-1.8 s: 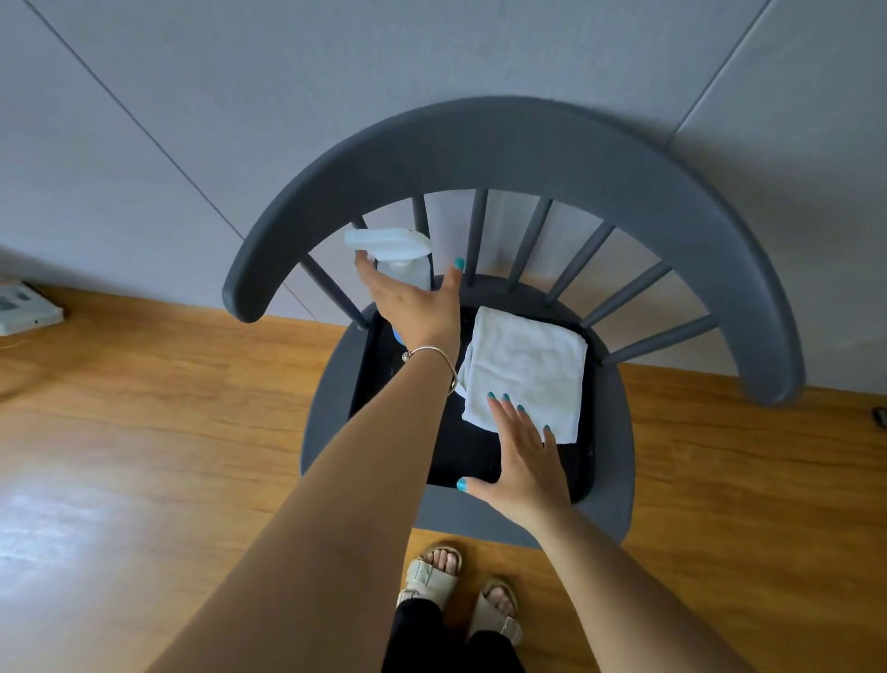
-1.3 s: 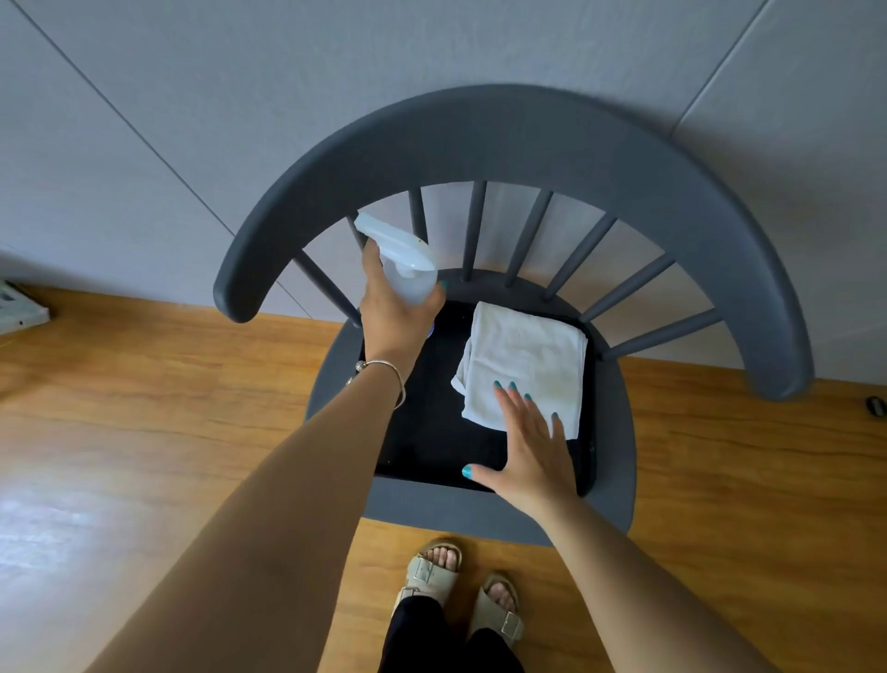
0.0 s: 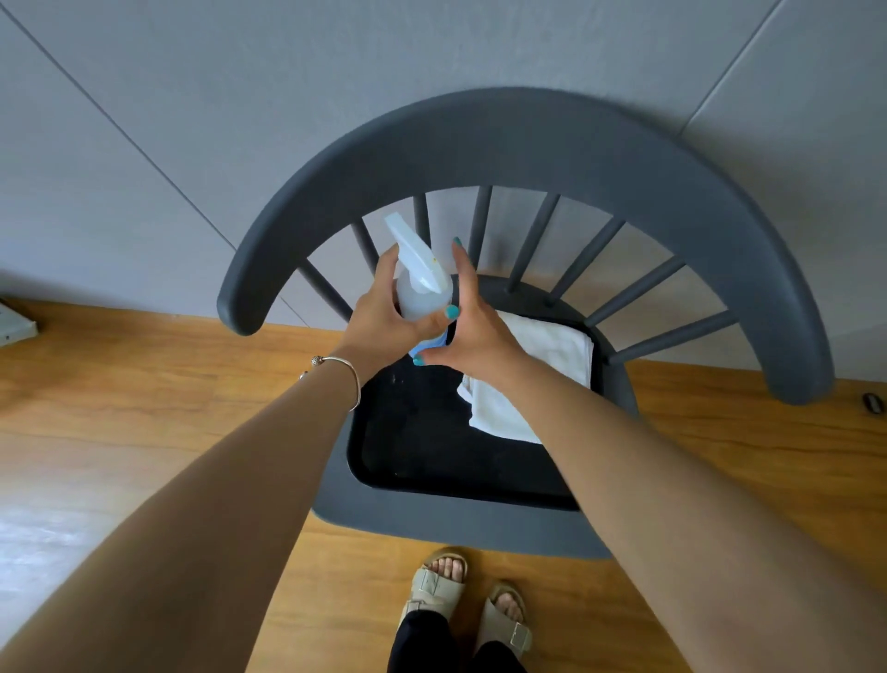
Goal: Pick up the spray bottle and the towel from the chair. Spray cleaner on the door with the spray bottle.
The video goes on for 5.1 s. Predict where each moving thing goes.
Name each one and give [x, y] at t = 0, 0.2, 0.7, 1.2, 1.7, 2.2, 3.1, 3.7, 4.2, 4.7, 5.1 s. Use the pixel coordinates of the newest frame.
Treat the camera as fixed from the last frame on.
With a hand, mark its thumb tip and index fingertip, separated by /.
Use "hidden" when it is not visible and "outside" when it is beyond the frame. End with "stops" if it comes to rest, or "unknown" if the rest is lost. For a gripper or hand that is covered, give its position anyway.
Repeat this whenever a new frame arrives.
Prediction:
translucent spray bottle with blue label: [423, 294] [418, 296] [422, 297] [424, 299] [424, 297] [480, 300] [635, 395] [635, 402] [791, 457] hidden hidden
white folded towel: [534, 377] [534, 377] [534, 377] [534, 377] [534, 377] [534, 377] [534, 377] [534, 381] [644, 304] hidden hidden
left hand: [453, 313]/[409, 246] [433, 313]/[397, 248] [364, 311]/[355, 266] [359, 321]/[360, 278] [374, 312]/[368, 273] [406, 316]/[397, 256] [497, 335]/[476, 313] [529, 372]/[533, 324] [638, 366]/[668, 266] unknown
right hand: [414, 356]/[453, 243] [404, 344]/[415, 222] [406, 335]/[427, 232] [391, 327]/[431, 249] [396, 329]/[436, 255] [445, 323]/[499, 251] [583, 413]/[656, 343] [579, 414]/[664, 351] [679, 468]/[849, 382] unknown

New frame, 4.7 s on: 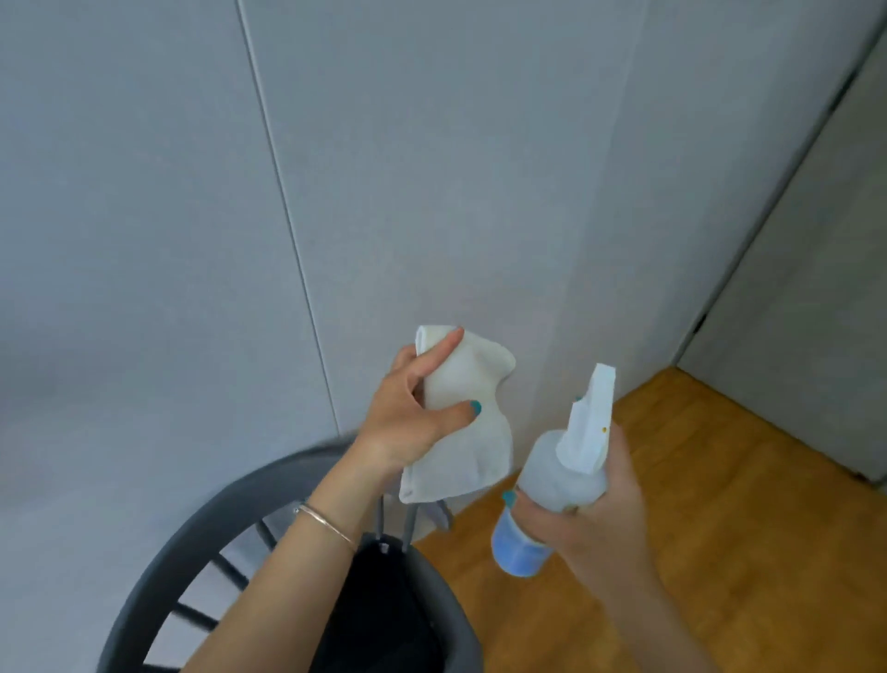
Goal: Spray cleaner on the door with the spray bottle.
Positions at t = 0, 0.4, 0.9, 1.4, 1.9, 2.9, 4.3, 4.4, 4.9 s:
translucent spray bottle with blue label: [557, 479] [840, 387] outside outside outside outside outside outside outside
white folded towel: [460, 413] [717, 350] outside outside outside outside [886, 102] [886, 101] outside
left hand: [483, 411]/[466, 329] [708, 332]/[735, 268] outside outside outside outside outside outside outside
right hand: [512, 508]/[561, 429] [771, 377]/[865, 314] outside outside outside outside outside outside outside

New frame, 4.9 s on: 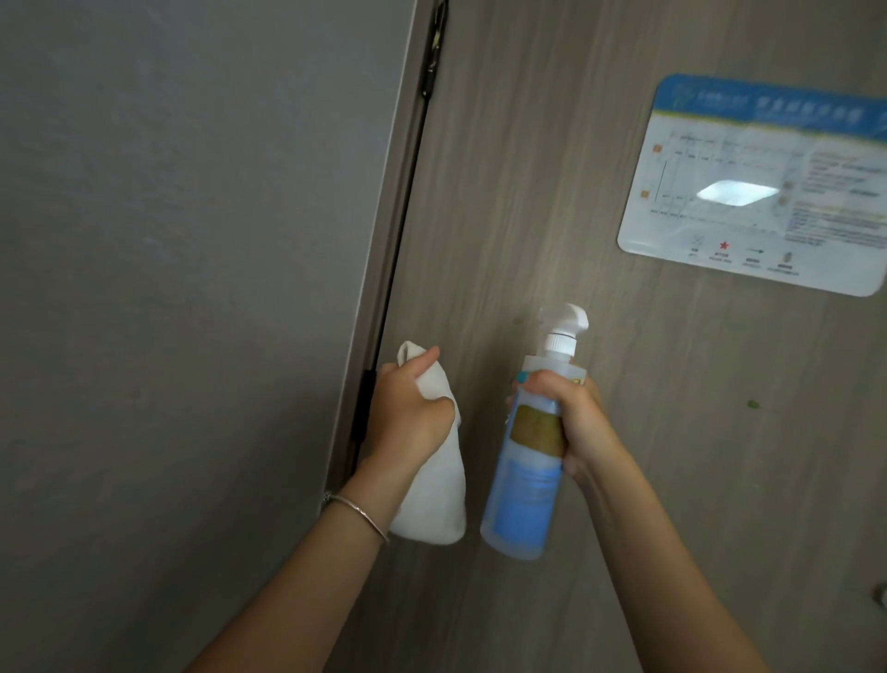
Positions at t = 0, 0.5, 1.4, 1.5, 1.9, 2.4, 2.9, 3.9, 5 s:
translucent spray bottle with blue label: [538, 433] [541, 428] [637, 577] [637, 561] [632, 539] [633, 538] [688, 556] [818, 520] outside
white folded towel: [430, 451] [431, 439] [512, 496] [528, 509] [533, 515] [528, 507] [540, 516] [638, 535] [763, 599]
left hand: [435, 398]/[437, 340] [434, 384]/[437, 323] [515, 440]/[524, 375] [527, 447]/[538, 381] [536, 454]/[542, 388] [530, 451]/[536, 387] [542, 460]/[545, 395] [635, 473]/[640, 410] [754, 539]/[770, 473]
right hand: [520, 389]/[517, 371] [520, 378]/[522, 362] [627, 529]/[618, 496] [618, 514]/[616, 485] [612, 497]/[617, 476] [612, 494]/[612, 469] [673, 511]/[658, 476] [796, 475]/[774, 455] [875, 620]/[864, 580]

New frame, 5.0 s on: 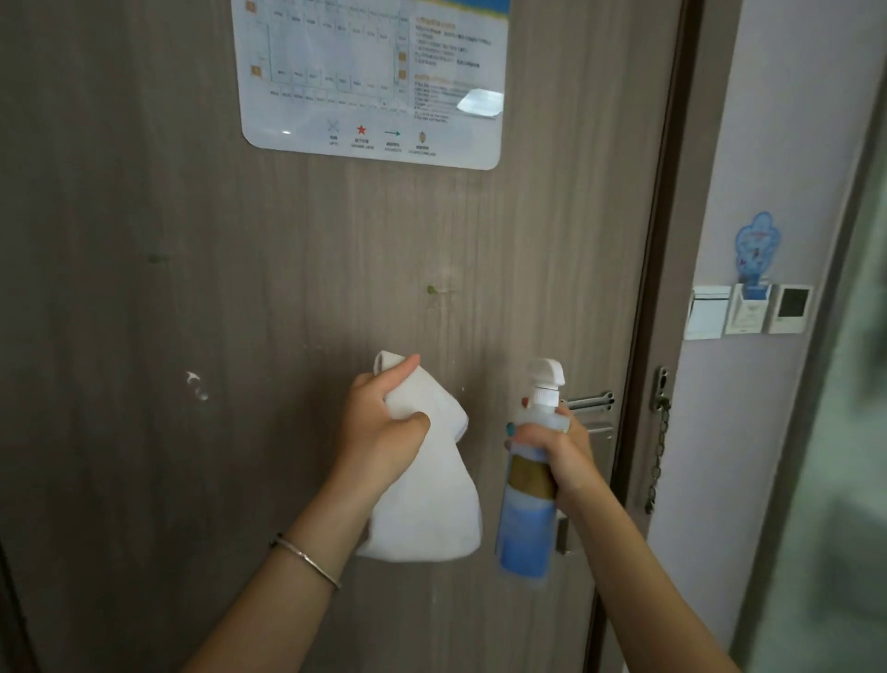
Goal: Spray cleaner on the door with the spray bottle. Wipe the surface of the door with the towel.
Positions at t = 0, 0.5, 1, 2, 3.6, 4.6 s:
translucent spray bottle with blue label: [534, 472] [597, 396] [528, 416] [119, 557] outside outside
white folded towel: [423, 462] [442, 452] [424, 475] [250, 646] [280, 343] [142, 117]
left hand: [413, 413]/[422, 349] [435, 404]/[445, 345] [494, 419]/[439, 363] [164, 616]/[211, 481] [8, 431]/outside outside
right hand: [514, 437]/[517, 408] [576, 359]/[584, 341] [504, 379]/[510, 346] [234, 588]/[330, 444] [224, 340]/[335, 299] [35, 114]/[39, 38]

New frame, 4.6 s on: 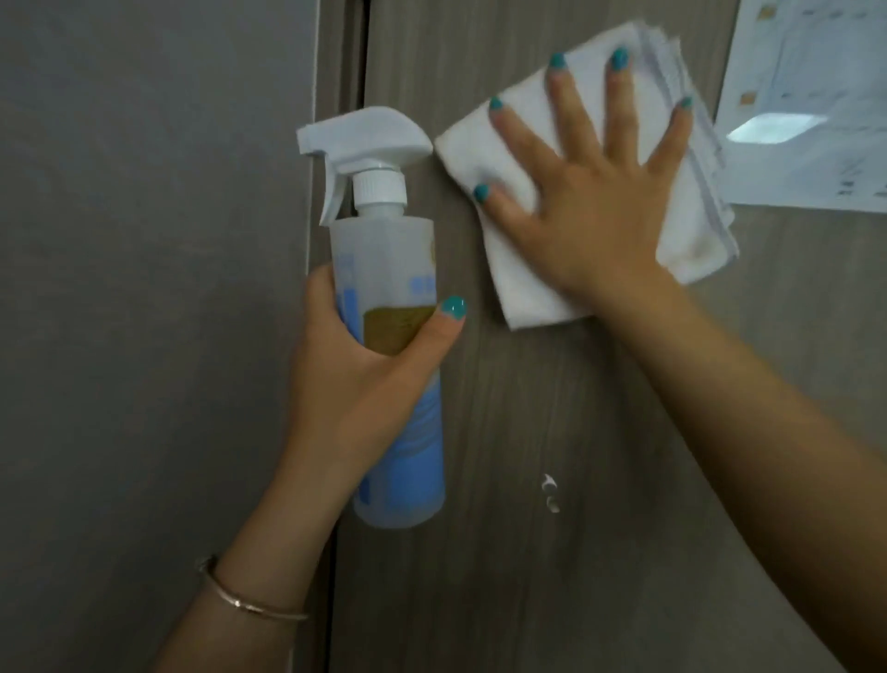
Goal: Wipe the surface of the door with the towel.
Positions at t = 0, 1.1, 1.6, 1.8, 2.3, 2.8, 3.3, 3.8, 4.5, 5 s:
translucent spray bottle with blue label: [391, 326] [328, 269] [341, 319] [349, 274] [335, 334] [343, 285] [326, 282] [302, 337] [292, 335] [267, 320]
white folded towel: [589, 173] [561, 114] [561, 327] [599, 70] [561, 447] [603, 321] [582, 186] [496, 380] [468, 374] [548, 134]
left hand: [459, 306]/[387, 271] [367, 215]/[326, 213] [381, 252]/[348, 245] [389, 213]/[355, 213] [374, 265]/[340, 263] [396, 217]/[343, 221] [373, 228]/[333, 218] [352, 292]/[275, 216] [346, 296]/[233, 209] [322, 295]/[218, 217]
right hand: [489, 177]/[510, 96] [466, 120]/[482, 42] [480, 330]/[480, 266] [509, 62]/outside [484, 442]/[492, 388] [524, 311]/[542, 252] [507, 153]/[532, 90] [408, 390]/[422, 317] [379, 390]/[381, 327] [446, 118]/[479, 37]

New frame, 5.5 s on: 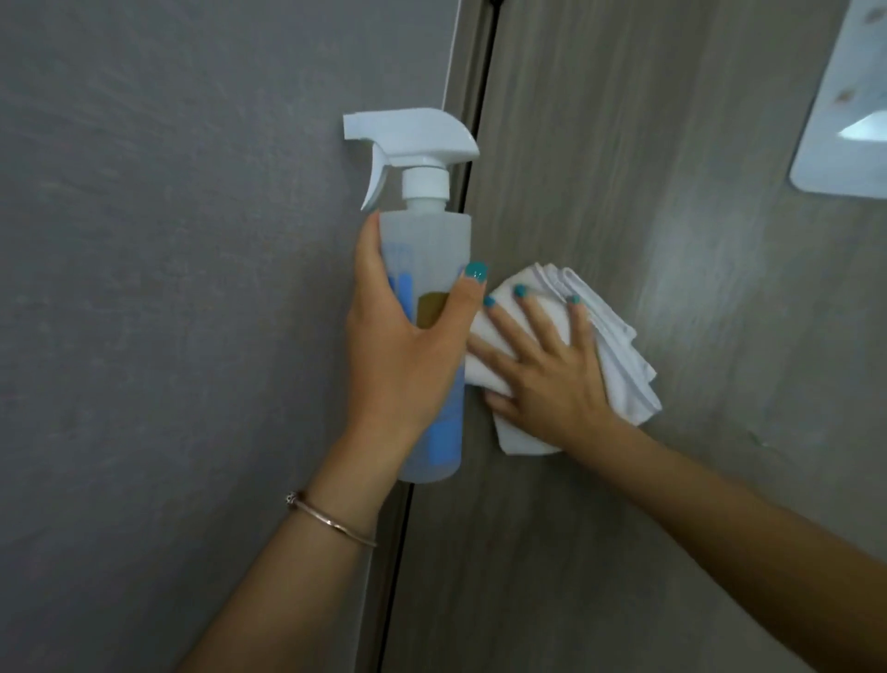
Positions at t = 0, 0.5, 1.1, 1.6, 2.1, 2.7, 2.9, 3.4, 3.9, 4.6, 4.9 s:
translucent spray bottle with blue label: [427, 303] [438, 293] [487, 286] [517, 314] [536, 286] [492, 300] [477, 265] [433, 284] [392, 263] [408, 310] [468, 281]
white folded towel: [557, 361] [630, 197] [689, 170] [612, 519] [724, 196] [642, 427] [693, 185] [531, 469] [562, 160] [503, 491] [645, 206]
left hand: [474, 275]/[399, 214] [480, 271]/[411, 214] [537, 257]/[456, 202] [561, 288]/[500, 234] [584, 257]/[510, 202] [548, 270]/[469, 217] [516, 236]/[453, 189] [471, 263]/[406, 205] [449, 248]/[362, 164] [461, 297]/[390, 219] [517, 265]/[433, 195]
right hand: [493, 383]/[473, 325] [549, 221]/[552, 162] [613, 169]/[626, 103] [549, 517]/[563, 454] [652, 170]/[694, 107] [581, 392]/[614, 349] [617, 168]/[652, 100] [473, 467]/[485, 406] [487, 151]/[513, 95] [451, 503]/[443, 449] [578, 197]/[597, 134]

